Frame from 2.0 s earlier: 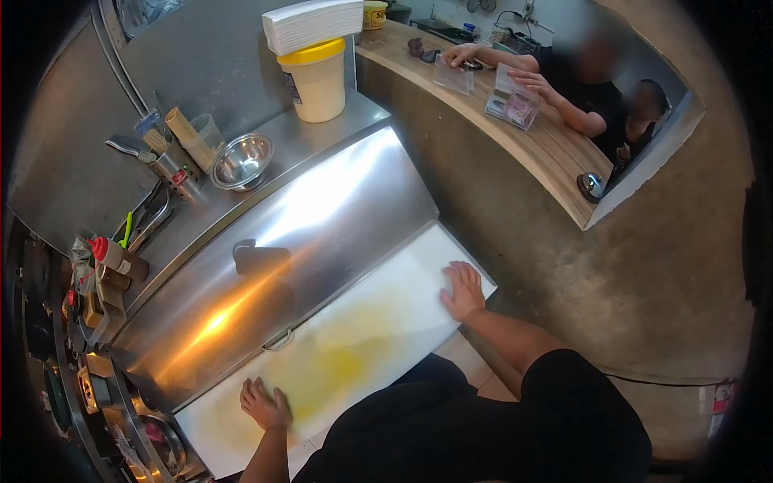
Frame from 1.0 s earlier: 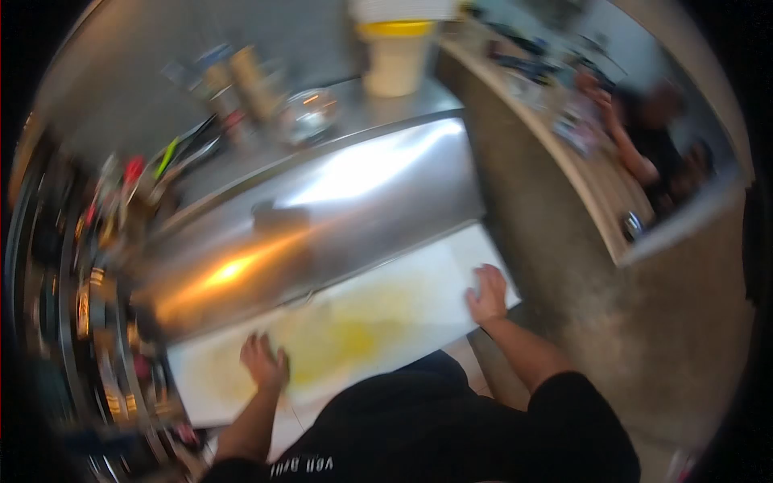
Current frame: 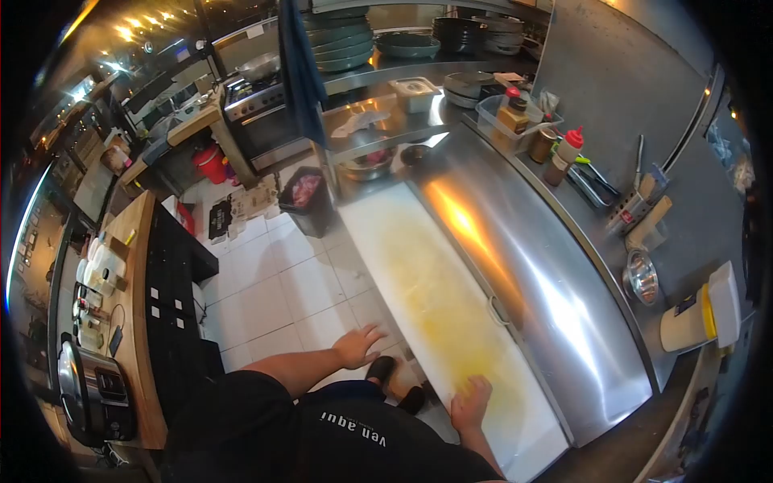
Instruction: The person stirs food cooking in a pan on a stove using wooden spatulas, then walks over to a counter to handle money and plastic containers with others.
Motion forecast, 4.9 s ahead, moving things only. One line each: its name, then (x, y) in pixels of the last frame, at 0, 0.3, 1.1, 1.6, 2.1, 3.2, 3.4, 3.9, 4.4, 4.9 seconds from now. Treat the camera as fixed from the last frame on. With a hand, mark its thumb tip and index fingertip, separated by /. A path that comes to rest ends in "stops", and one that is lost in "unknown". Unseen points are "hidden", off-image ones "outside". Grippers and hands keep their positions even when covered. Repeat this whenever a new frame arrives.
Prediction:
solid wooden spatula: hidden hidden hidden (205, 98) (205, 98) (205, 98) (208, 97) (230, 68) (241, 61) (242, 62)
slotted wooden spatula: hidden hidden hidden (205, 98) (205, 98) (205, 98) (208, 97) (230, 67) (259, 52) (273, 48)
left hand: (380, 356)/(383, 337) (317, 368)/(310, 363) (218, 322)/(215, 327) (227, 240)/(226, 243) (205, 224)/(203, 230) (205, 94)/(214, 100) (209, 95)/(211, 96) (229, 74)/(232, 74) (239, 66)/(241, 68) (239, 60)/(238, 60)
right hand: (458, 396)/(470, 379) (397, 348)/(397, 330) (359, 302)/(365, 297) (294, 194)/(297, 193) (303, 228)/(308, 234) (276, 143)/(281, 144) (278, 141)/(283, 143) (240, 77)/(240, 78) (257, 58)/(258, 59) (279, 44)/(280, 45)

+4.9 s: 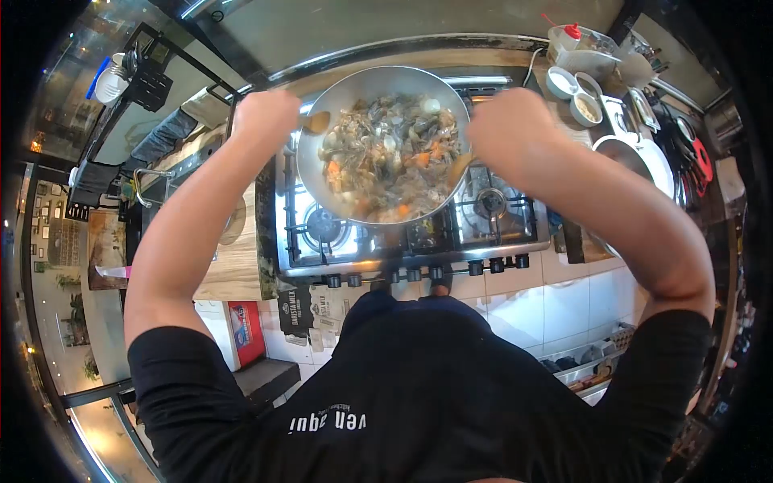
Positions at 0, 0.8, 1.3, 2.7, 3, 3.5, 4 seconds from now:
solid wooden spatula: (302, 122) (317, 104) (349, 143) (330, 142) (350, 169) (335, 147) (354, 198)
slotted wooden spatula: (464, 163) (457, 140) (433, 141) (452, 152) (436, 148) (443, 163) (445, 161)
left hand: (285, 123)/(281, 120) (299, 108)/(290, 105) (349, 142)/(341, 135) (317, 137)/(314, 136) (347, 162)/(341, 160) (311, 150)/(311, 151) (331, 188)/(330, 183)
right hand: (502, 155)/(500, 148) (492, 134)/(493, 133) (456, 144)/(458, 143) (478, 146)/(477, 145) (465, 152)/(463, 152) (469, 162)/(468, 161) (472, 166)/(471, 165)

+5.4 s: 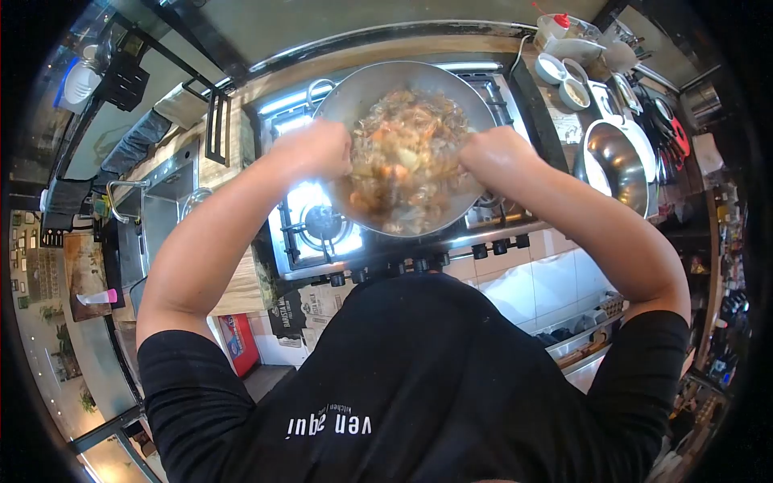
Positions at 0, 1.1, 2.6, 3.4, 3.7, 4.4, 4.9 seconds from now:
solid wooden spatula: (354, 163) (308, 146) (327, 121) (354, 151) (360, 110) (321, 144) (355, 168)
slotted wooden spatula: (459, 171) (480, 175) (492, 146) (476, 146) (486, 154) (497, 154) (462, 167)
left hand: (340, 168)/(333, 162) (287, 136)/(280, 128) (302, 120)/(290, 115) (347, 150)/(341, 146) (341, 112)/(334, 108) (299, 144)/(290, 138) (347, 172)/(343, 167)
right hand: (483, 168)/(483, 169) (511, 164)/(516, 163) (528, 139)/(526, 139) (504, 150)/(504, 139) (513, 144)/(510, 143) (516, 152)/(521, 142) (488, 165)/(486, 163)

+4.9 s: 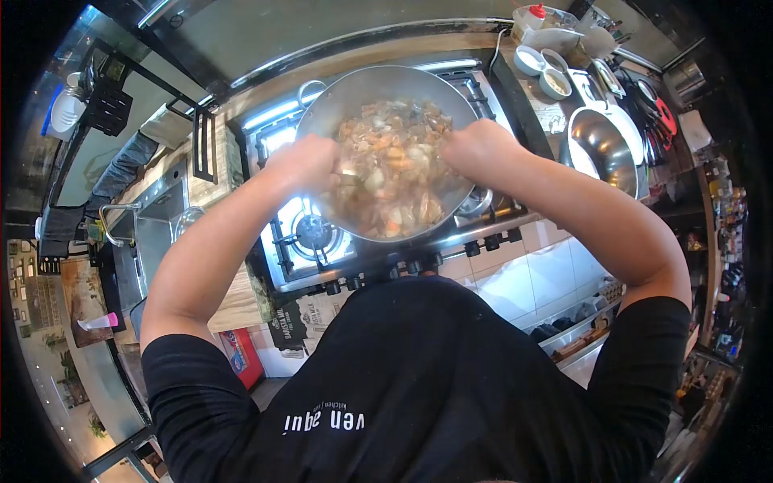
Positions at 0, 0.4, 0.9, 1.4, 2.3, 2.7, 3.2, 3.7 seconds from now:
solid wooden spatula: (339, 176) (325, 138) (306, 178) (314, 176) (312, 177) (300, 179) (284, 143) (287, 149)
slotted wooden spatula: (444, 167) (468, 113) (462, 120) (463, 126) (473, 192) (477, 186) (480, 140) (480, 131)
left hand: (331, 181)/(327, 176) (308, 149)/(303, 140) (289, 215)/(294, 193) (284, 219)/(293, 198) (286, 221)/(288, 206) (271, 211)/(277, 187) (259, 178)/(260, 159) (263, 185)/(260, 168)
right hand: (471, 163)/(468, 160) (490, 120)/(497, 109) (506, 141)/(501, 133) (509, 147)/(505, 139) (496, 236)/(500, 226) (486, 223)/(490, 216) (495, 170)/(501, 165) (499, 161)/(502, 155)

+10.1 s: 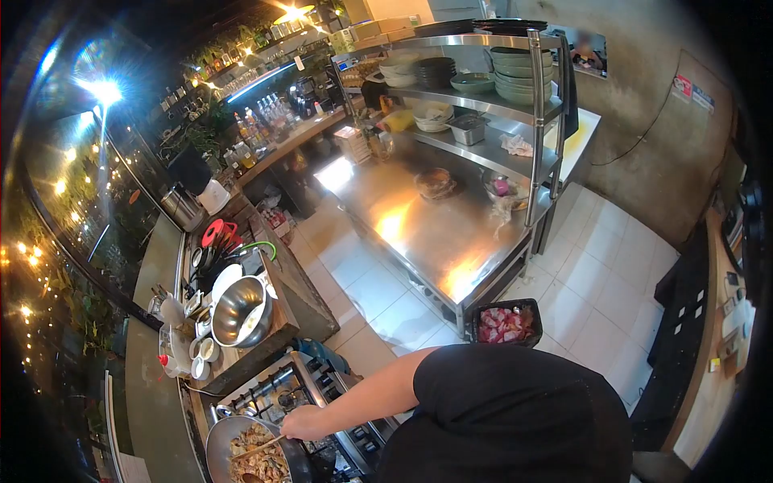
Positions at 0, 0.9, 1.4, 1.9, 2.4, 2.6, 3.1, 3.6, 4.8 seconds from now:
slotted wooden spatula: hidden hidden (260, 447) (232, 418) (242, 438) (234, 434) (256, 446) (237, 445) (234, 426)

